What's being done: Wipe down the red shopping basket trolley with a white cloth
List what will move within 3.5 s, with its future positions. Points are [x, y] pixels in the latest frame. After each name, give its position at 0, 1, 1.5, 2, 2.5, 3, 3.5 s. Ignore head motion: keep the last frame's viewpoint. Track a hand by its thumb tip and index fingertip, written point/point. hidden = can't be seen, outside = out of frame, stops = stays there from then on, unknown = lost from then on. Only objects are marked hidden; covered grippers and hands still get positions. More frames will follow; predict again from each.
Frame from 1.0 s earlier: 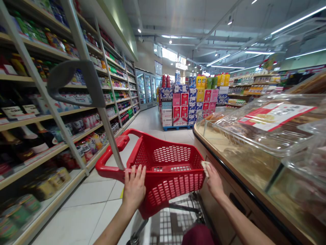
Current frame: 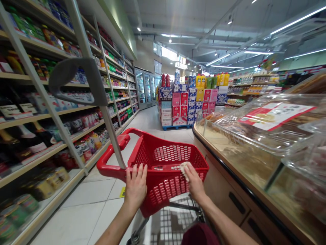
red shopping basket trolley: [164, 172] [163, 174] [161, 171] [161, 171] [163, 167] [162, 167] [159, 166]
white cloth: [186, 168] [171, 170] [150, 169] [125, 139] [122, 149] [139, 173] [146, 180]
left hand: [143, 182]/[146, 165] [144, 182]/[148, 166] [130, 181]/[134, 165] [119, 175]/[120, 164] [129, 174]/[129, 164] [127, 174]/[127, 168] [142, 179]/[143, 175]

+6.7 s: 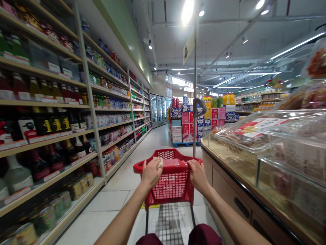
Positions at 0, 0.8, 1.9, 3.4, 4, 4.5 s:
white cloth: [160, 163] [144, 165] [185, 165] [155, 164] [158, 163] [176, 165]
left hand: [159, 166]/[162, 160] [147, 168]/[150, 163] [185, 169]/[188, 163] [155, 168]/[158, 163] [159, 165]/[162, 161] [175, 167]/[177, 162]

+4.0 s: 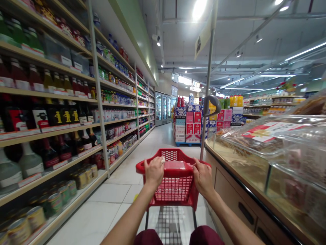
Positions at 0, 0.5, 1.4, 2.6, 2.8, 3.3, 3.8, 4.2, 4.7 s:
white cloth: [162, 161] [181, 164] [164, 164] [161, 160] [184, 167] [176, 165] [168, 163] [178, 165] [178, 164]
left hand: [164, 162]/[166, 159] [180, 165]/[182, 161] [161, 169]/[164, 163] [165, 163]/[167, 159] [181, 169]/[185, 164] [174, 170]/[178, 164] [166, 168]/[170, 162] [176, 169]/[180, 163] [182, 174]/[176, 157]
right hand: [195, 167]/[193, 159] [196, 169]/[194, 158] [194, 169]/[193, 160] [197, 169]/[195, 158] [196, 169]/[194, 159] [196, 169]/[194, 159] [197, 170]/[195, 159] [198, 170]/[195, 159] [183, 170]/[181, 160]

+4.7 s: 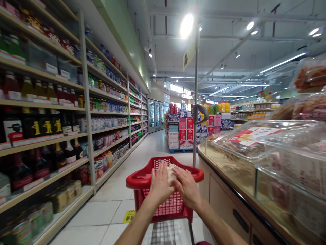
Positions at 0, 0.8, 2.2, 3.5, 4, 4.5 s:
red shopping basket trolley: [164, 189] [162, 190] [163, 186] hidden hidden [173, 185]
white cloth: [171, 174] [169, 175] [187, 171] [173, 174] [181, 168] hidden
left hand: [175, 185]/[168, 167] [171, 191]/[164, 173] [164, 187]/[161, 173] unknown
right hand: [176, 181]/[173, 170] [177, 182]/[170, 174] [196, 174]/[189, 168] [184, 175]/[181, 171] [179, 178]/[177, 171] unknown

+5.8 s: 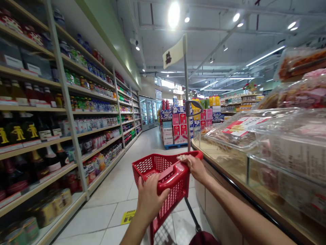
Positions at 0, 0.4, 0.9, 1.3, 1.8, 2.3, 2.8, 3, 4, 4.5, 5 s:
red shopping basket trolley: [163, 182] [160, 181] [158, 189] [160, 195] [159, 195] [160, 195] [161, 195] [159, 194] [152, 193] [153, 193] [154, 196]
white cloth: [182, 158] [185, 161] [197, 165] [185, 176] [202, 158] [196, 165] [193, 172] [203, 155] [190, 192] [188, 197] [191, 194]
left hand: [166, 188]/[162, 177] [182, 186]/[174, 176] [177, 187]/[171, 182] [166, 200]/[165, 189] [169, 205]/[168, 187] [165, 212]/[170, 192] [167, 212]/[170, 190] [167, 211]/[169, 189] [159, 205]/[161, 190] stops
right hand: [187, 160]/[180, 159] [192, 161]/[187, 158] [206, 165]/[199, 161] [196, 174]/[190, 170] [204, 167]/[199, 162] [203, 170]/[197, 165] [202, 172]/[196, 169] [206, 165]/[200, 159] [198, 195]/[190, 189] [196, 198]/[188, 194] [198, 195]/[191, 192]

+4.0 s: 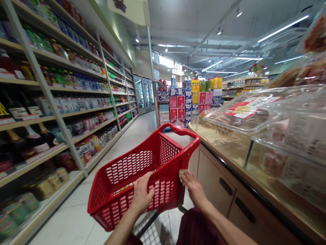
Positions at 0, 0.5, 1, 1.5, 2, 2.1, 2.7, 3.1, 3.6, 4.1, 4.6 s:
red shopping basket trolley: [143, 177] [143, 178] [145, 180] [144, 177] [146, 179] [145, 178] [147, 180] [148, 179] [149, 177] [150, 176] [153, 178]
white cloth: [182, 176] [180, 180] [184, 178] [187, 159] [190, 144] [178, 153] [177, 153] [178, 152] [179, 156] [175, 185] [132, 204]
left hand: [150, 188]/[152, 174] [148, 187]/[152, 175] [148, 188]/[153, 175] [150, 188]/[153, 175] [150, 192]/[154, 175] [150, 192]/[155, 175] [153, 193]/[157, 176] [154, 193]/[157, 176] [146, 198]/[150, 178] [145, 197]/[150, 178] [102, 223]/[105, 200]
right hand: [191, 178]/[183, 173] [189, 181]/[180, 178] [191, 179]/[184, 176] [195, 165]/[188, 160] [188, 155]/[183, 150] [183, 159]/[178, 155] [179, 162]/[173, 157] [179, 162]/[173, 157] [184, 171]/[177, 165] [180, 188]/[173, 182] [131, 216]/[125, 213]

